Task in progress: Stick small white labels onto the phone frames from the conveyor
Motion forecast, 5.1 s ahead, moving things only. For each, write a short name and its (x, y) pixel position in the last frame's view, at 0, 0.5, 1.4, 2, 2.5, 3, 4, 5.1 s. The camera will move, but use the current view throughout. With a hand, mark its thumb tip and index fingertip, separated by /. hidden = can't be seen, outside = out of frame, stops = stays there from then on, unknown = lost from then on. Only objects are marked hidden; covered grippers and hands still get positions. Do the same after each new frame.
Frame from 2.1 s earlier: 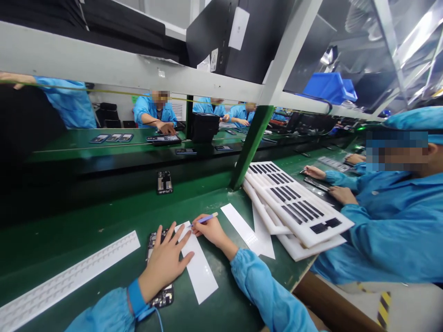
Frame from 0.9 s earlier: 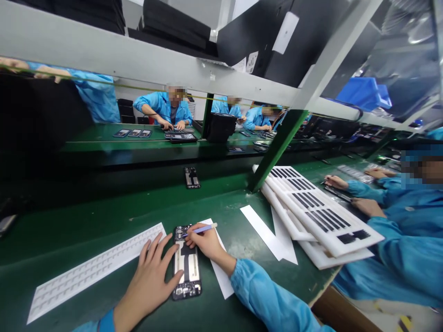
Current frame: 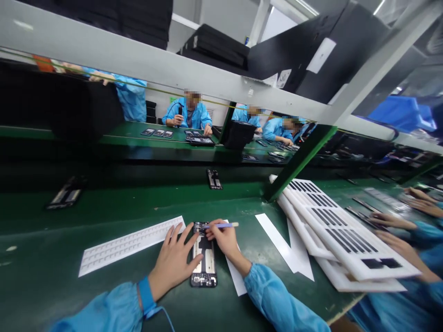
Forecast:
purple tweezers: (223, 226) (162, 230) (165, 230) (170, 227) (233, 260) (229, 267) (228, 270) (265, 233)
black phone frame: (204, 255) (204, 255) (204, 255) (204, 255) (204, 255) (204, 255) (204, 255) (214, 252)
left hand: (199, 255)/(200, 233) (126, 255)/(134, 239) (130, 255)/(139, 241) (129, 254)/(138, 241) (166, 280)/(176, 265) (188, 300)/(201, 278) (189, 300)/(200, 272) (214, 287)/(216, 260)
right hand: (209, 223)/(210, 225) (144, 239)/(150, 240) (146, 238)/(151, 238) (150, 233)/(155, 233) (218, 263)/(217, 263) (215, 272)/(213, 272) (214, 276)/(211, 273) (256, 225)/(251, 226)

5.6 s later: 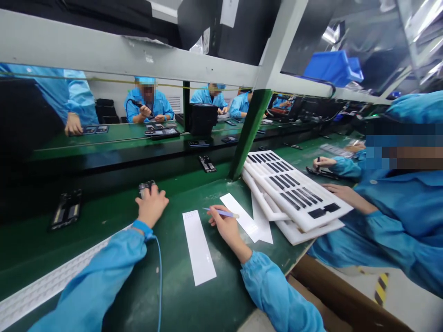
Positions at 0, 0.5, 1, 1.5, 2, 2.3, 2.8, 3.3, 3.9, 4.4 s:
purple tweezers: (221, 212) (219, 213) (210, 211) (210, 211) (209, 211) (208, 211) (208, 211) (213, 211) (184, 218) (185, 217)
black phone frame: (148, 191) (155, 181) stops
black phone frame: (66, 209) (94, 217) (131, 227) (171, 247) stops
right hand: (211, 207)/(210, 210) (206, 209)/(206, 212) (200, 213)/(199, 215) (199, 213)/(198, 215) (199, 214)/(198, 214) (199, 214)/(198, 215) (198, 213)/(197, 214) (199, 211)/(200, 213) (168, 224)/(173, 224) (172, 217)/(175, 220)

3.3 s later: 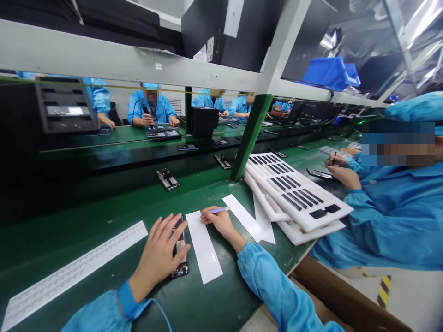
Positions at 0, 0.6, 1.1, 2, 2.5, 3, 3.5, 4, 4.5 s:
purple tweezers: (216, 211) (188, 218) (189, 216) (117, 247) (115, 248) (116, 248) (203, 251) (203, 258) (204, 258)
left hand: (184, 244)/(187, 224) (165, 251)/(164, 233) (164, 250)/(170, 230) (83, 288)/(88, 267) (85, 287)/(90, 266) (84, 287)/(88, 266) (149, 301)/(157, 279) (169, 286)/(174, 273) (170, 288)/(176, 273)
right hand: (202, 210)/(203, 213) (173, 223)/(177, 223) (176, 217)/(179, 219) (98, 261)/(100, 263) (98, 264)/(100, 264) (87, 261)/(101, 257) (187, 255)/(190, 254) (187, 264)/(189, 264) (187, 264)/(188, 264)

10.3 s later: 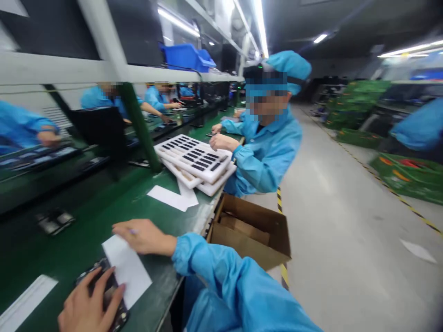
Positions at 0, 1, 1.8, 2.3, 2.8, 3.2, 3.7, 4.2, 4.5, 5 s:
purple tweezers: (132, 231) (132, 222) (130, 222) (114, 248) (111, 254) (110, 257) (111, 259) (111, 260) (104, 240) outside
black phone frame: (102, 295) (102, 310) stops
left hand: (114, 280)/(110, 269) (115, 261)/(117, 250) (113, 260)/(114, 248) (87, 307)/(79, 286) (92, 306)/(80, 283) (92, 305)/(82, 284) (93, 306)/(84, 285) (89, 309)/(89, 289) outside/(58, 316) outside
right hand: (116, 232)/(113, 232) (118, 236)/(123, 236) (113, 236)/(121, 235) (89, 270)/(102, 266) (84, 279)/(97, 276) (84, 282)/(97, 278) (87, 282)/(97, 282) (92, 277)/(98, 278) (74, 256)/(85, 253) outside

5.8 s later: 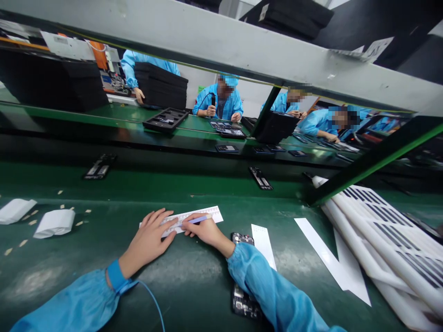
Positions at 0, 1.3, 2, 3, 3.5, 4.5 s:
purple tweezers: (197, 219) (286, 297) (290, 318) (289, 319) (288, 324) (287, 323)
left hand: (173, 231)/(178, 220) (217, 309)/(230, 294) (231, 322)/(246, 305) (231, 319)/(251, 308) (239, 321)/(241, 315) (238, 320)/(240, 314)
right hand: (181, 224)/(182, 225) (264, 289)/(259, 289) (266, 310)/(258, 307) (265, 313)/(260, 307) (264, 318)/(259, 311) (262, 315)/(257, 312)

